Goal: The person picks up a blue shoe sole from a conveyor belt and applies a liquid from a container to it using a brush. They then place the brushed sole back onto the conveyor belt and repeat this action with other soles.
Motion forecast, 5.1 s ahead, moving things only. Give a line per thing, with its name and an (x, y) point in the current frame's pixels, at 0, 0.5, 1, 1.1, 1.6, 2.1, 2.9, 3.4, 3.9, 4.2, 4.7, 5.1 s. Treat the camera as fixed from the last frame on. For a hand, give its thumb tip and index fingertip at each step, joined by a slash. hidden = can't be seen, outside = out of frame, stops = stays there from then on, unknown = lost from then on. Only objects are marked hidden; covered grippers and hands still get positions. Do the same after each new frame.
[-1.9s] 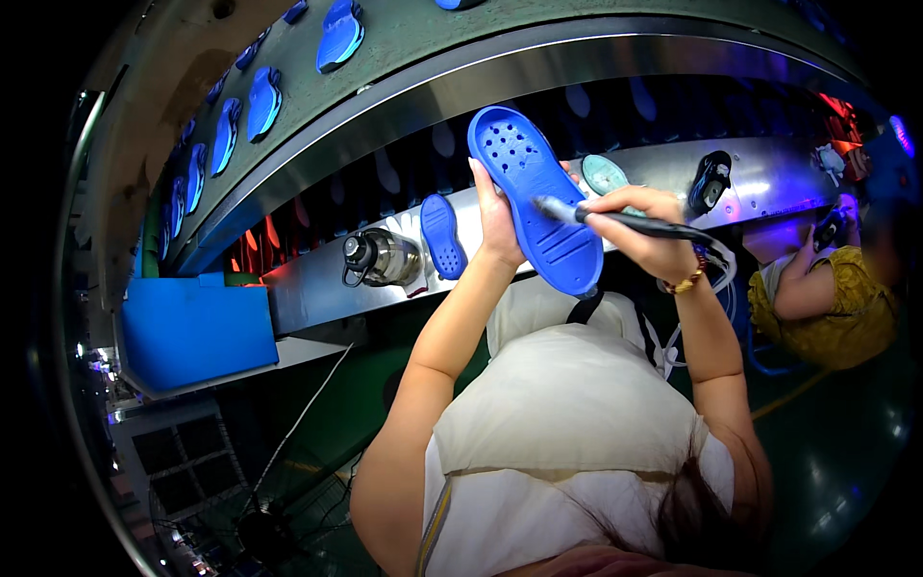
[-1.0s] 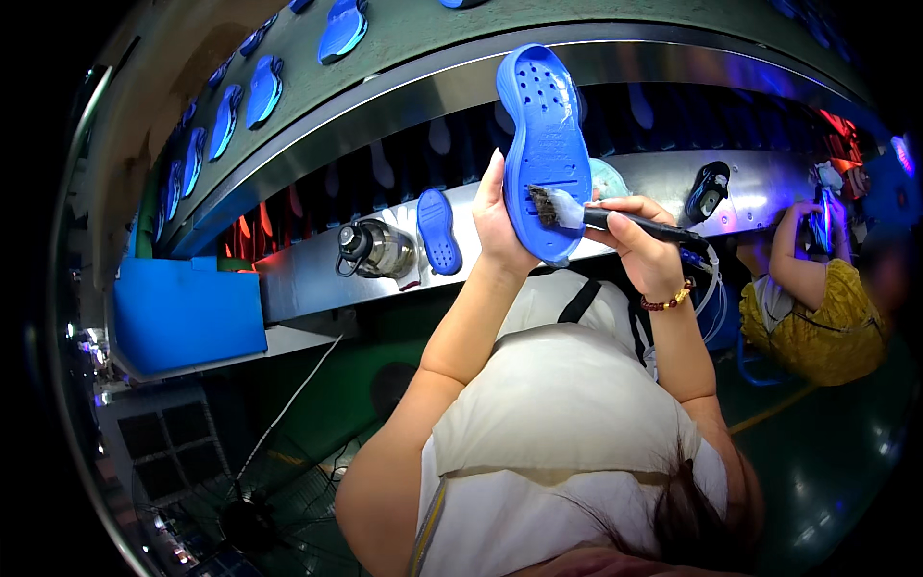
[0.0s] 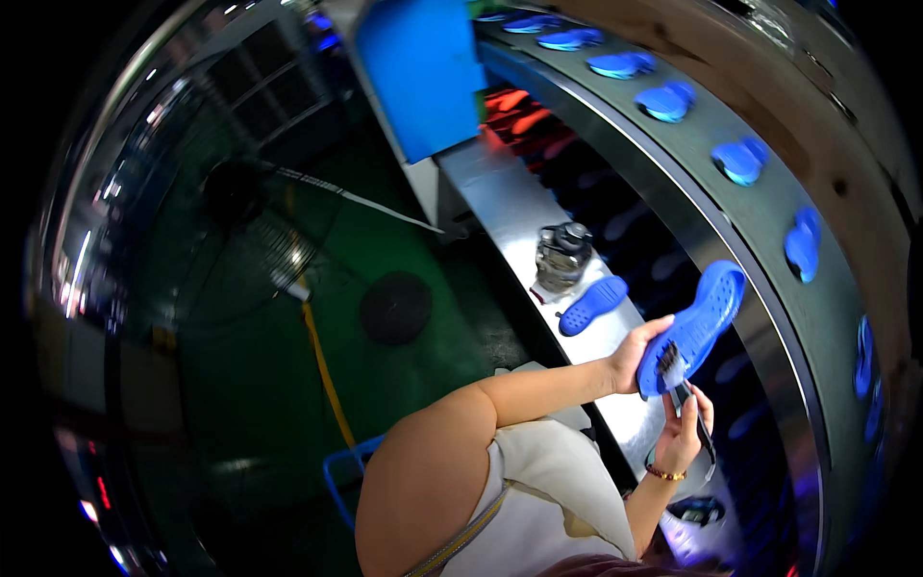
blue shoe sole: (695, 329) (654, 293) (691, 300) (709, 303) (791, 349) (802, 443) (735, 548) (730, 551) (734, 525) (835, 486) (889, 438) (889, 425)
black-handled brush with tube: (685, 400) (674, 363) (701, 396) (705, 400) (721, 454) (721, 519) outside outside (719, 557) outside outside outside
left hand: (670, 315)/(698, 334) (635, 282)/(671, 305) (667, 277)/(711, 313) (681, 283)/(724, 317) (745, 305)/(778, 351) (780, 387)/(786, 429) (752, 503)/(726, 520) (733, 511)/(706, 515) (734, 479)/(716, 503) (845, 422)/(835, 463) (879, 458)/(875, 425) (876, 432)/(886, 412)
right hand: (693, 402)/(693, 390) (689, 369)/(682, 356) (712, 400)/(707, 382) (712, 409)/(715, 389) (716, 442)/(731, 431) (715, 508)/(733, 501) outside/(695, 567) outside/(686, 566) (729, 539)/(735, 534) outside outside/(688, 573) outside

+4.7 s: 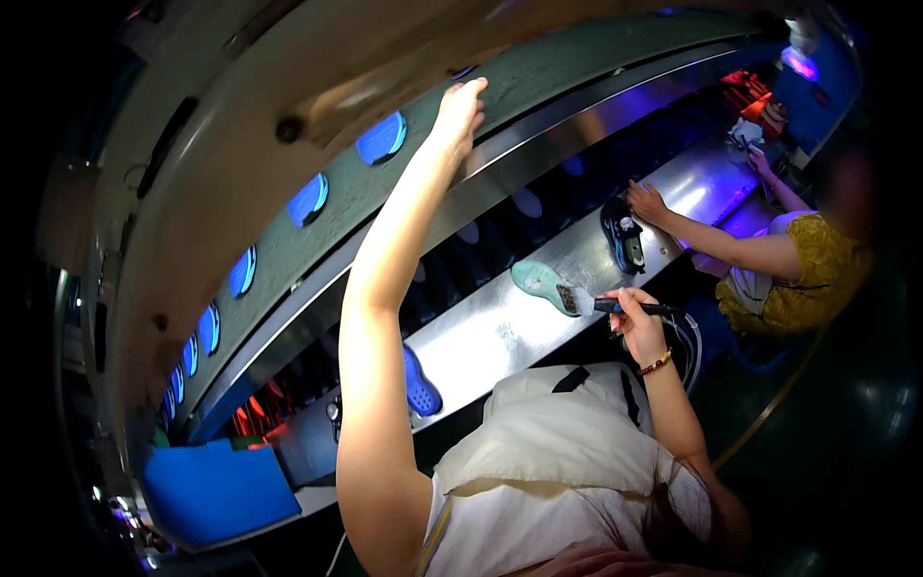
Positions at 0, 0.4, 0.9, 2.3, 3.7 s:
blue shoe sole: (461, 72) (426, 99) (369, 151) stops
blue shoe sole: hidden hidden (454, 188) (507, 306) (461, 261)
black-handled brush with tube: (617, 306) (635, 320) (625, 260) (554, 275) (574, 317)
left hand: (484, 78)/(464, 86) (473, 81)/(454, 71) (449, 245)/(422, 222) (450, 290)/(521, 275) (397, 268)/(468, 226)
right hand: (623, 293)/(610, 297) (643, 308)/(630, 312) (624, 263)/(619, 246) (534, 287)/(528, 275) (561, 335)/(550, 323)

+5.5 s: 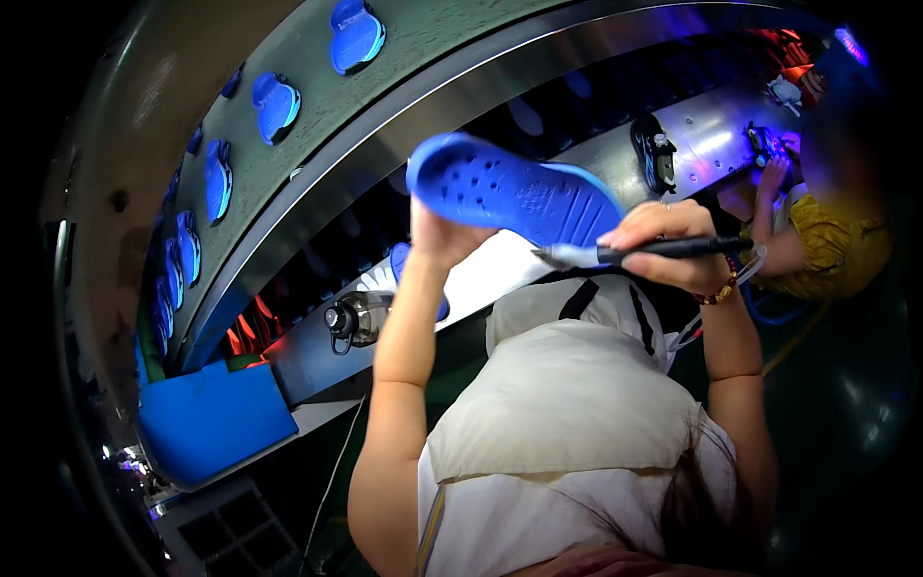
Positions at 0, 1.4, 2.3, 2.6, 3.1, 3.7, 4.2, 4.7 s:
blue shoe sole: (516, 195) (502, 175) (534, 122) (538, 110) (596, 193) (571, 188) (571, 181) (446, 2)
black-handled brush with tube: (635, 252) (616, 250) (623, 206) (623, 211) (653, 228) (654, 191) (633, 191) (662, 199)
left hand: (417, 167)/(506, 164) (415, 137)/(495, 113) (490, 137)/(537, 113) (494, 123)/(537, 105) (578, 161)/(598, 174) (548, 162)/(574, 171) (540, 163)/(568, 169) (407, 39)/(448, 6)
right hand: (622, 259)/(614, 240) (605, 258)/(592, 238) (609, 211)/(599, 196) (605, 229)/(601, 215) (640, 244)/(625, 231) (643, 210)/(630, 201) (614, 180)/(613, 176) (679, 183)/(659, 188)

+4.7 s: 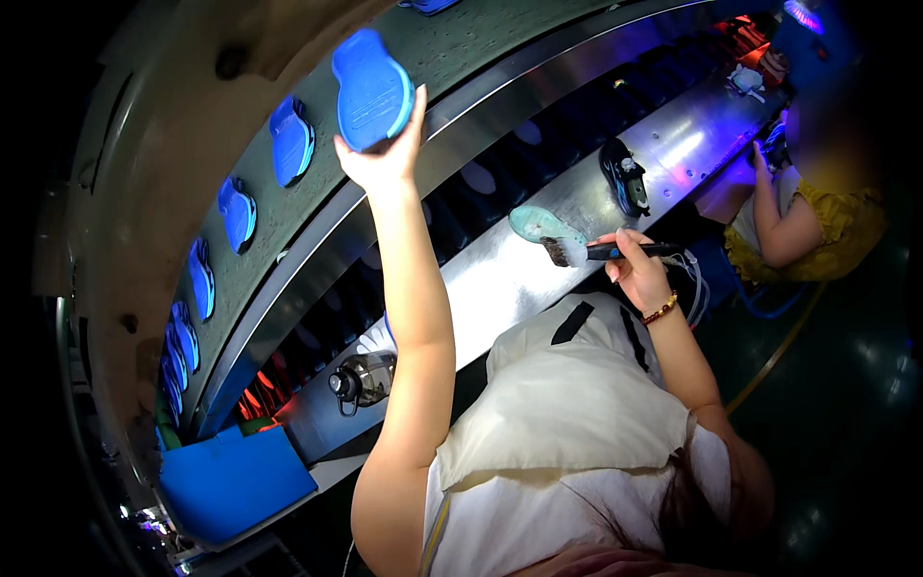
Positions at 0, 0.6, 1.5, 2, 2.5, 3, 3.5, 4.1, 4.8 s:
blue shoe sole: (371, 92) (356, 104) stops
blue shoe sole: hidden hidden (459, 114) (514, 261) (517, 243) (547, 245) (502, 237) (526, 229) (472, 198)
black-handled brush with tube: (609, 251) (615, 243) (611, 219) (612, 222) (619, 208) (578, 191) (571, 284) (576, 217) (587, 265)
left hand: (340, 139)/(373, 96) (475, 1)/outside (420, 168)/(407, 155) (492, 276)/(528, 244) (475, 230)/(527, 217) (487, 223)/(558, 212) (452, 223)/(512, 210) (457, 204)/(533, 191) (404, 209)/(480, 163)
right hand: (624, 231)/(604, 240) (636, 230)/(622, 233) (624, 208)/(610, 211) (625, 212)/(613, 211) (619, 211)/(613, 196) (573, 188)/(564, 181) (559, 289)/(550, 280) (562, 233)/(553, 222) (579, 281)/(569, 265)

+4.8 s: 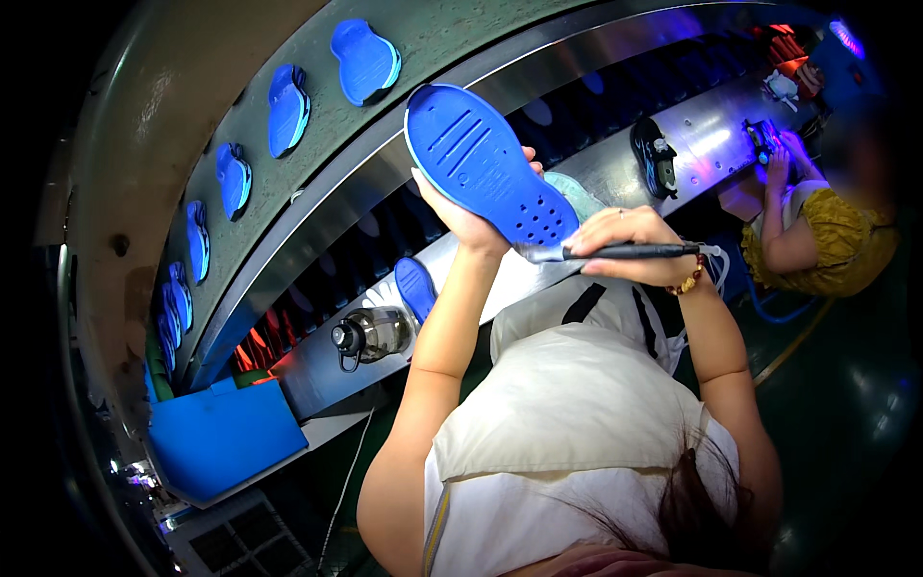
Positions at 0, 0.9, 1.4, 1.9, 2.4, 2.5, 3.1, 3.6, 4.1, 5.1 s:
blue shoe sole: (487, 167) (565, 158) (581, 232) (561, 222) (557, 218) (560, 214) (537, 201) (526, 175) (566, 136) (606, 151)
black-handled brush with tube: (606, 252) (621, 254) (633, 252) (649, 215) (626, 202) (617, 209) (645, 232) (633, 253) (627, 221) (654, 207)
left hand: (412, 174)/(499, 131) (520, 173)/(555, 176) (562, 215)/(576, 227) (507, 190)/(540, 211) (492, 173)/(570, 171) (495, 173)/(569, 170) (464, 172)/(545, 147) (452, 146)/(535, 126) (517, 149)/(570, 130) (561, 136)/(601, 144)
right hand: (596, 268)/(588, 250) (609, 261)/(594, 246) (622, 275)/(606, 262) (635, 242)/(624, 224) (610, 205)/(606, 195) (602, 216)/(600, 207) (621, 254)/(614, 238) (626, 258)/(616, 241) (622, 219)/(616, 209) (642, 237)/(631, 220)

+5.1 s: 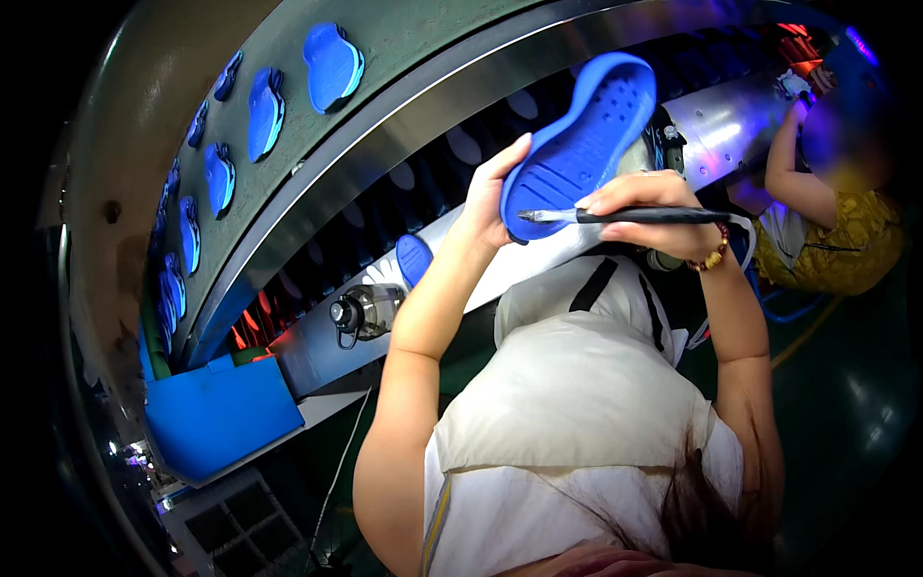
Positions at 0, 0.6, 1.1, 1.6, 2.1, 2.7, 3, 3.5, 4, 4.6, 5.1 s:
blue shoe sole: (577, 149) (582, 215) (579, 185) (567, 189) outside stops
black-handled brush with tube: (620, 215) (649, 215) (642, 168) (678, 204) (713, 196) (665, 205) (653, 197) (664, 205) (660, 209) (654, 204) (650, 193)
left hand: (522, 135)/(570, 142) (572, 184)/(591, 192) (540, 172)/(573, 180) (534, 171)/(558, 170) (487, 41)/(528, 34) (521, 339)/(519, 347) (525, 339)/(524, 341) (530, 335)/(519, 337) (537, 334)/(524, 334) (534, 318)/(523, 317) (579, 30)/(578, 20)
right hand: (604, 248)/(593, 229) (637, 247)/(622, 234) (624, 166)/(619, 168) (696, 190)/(670, 192) (732, 193)/(712, 188) (678, 196)/(668, 198) (664, 186)/(654, 189) (675, 194)/(665, 197) (672, 199)/(662, 200) (663, 193)/(654, 196) (661, 186)/(652, 187)

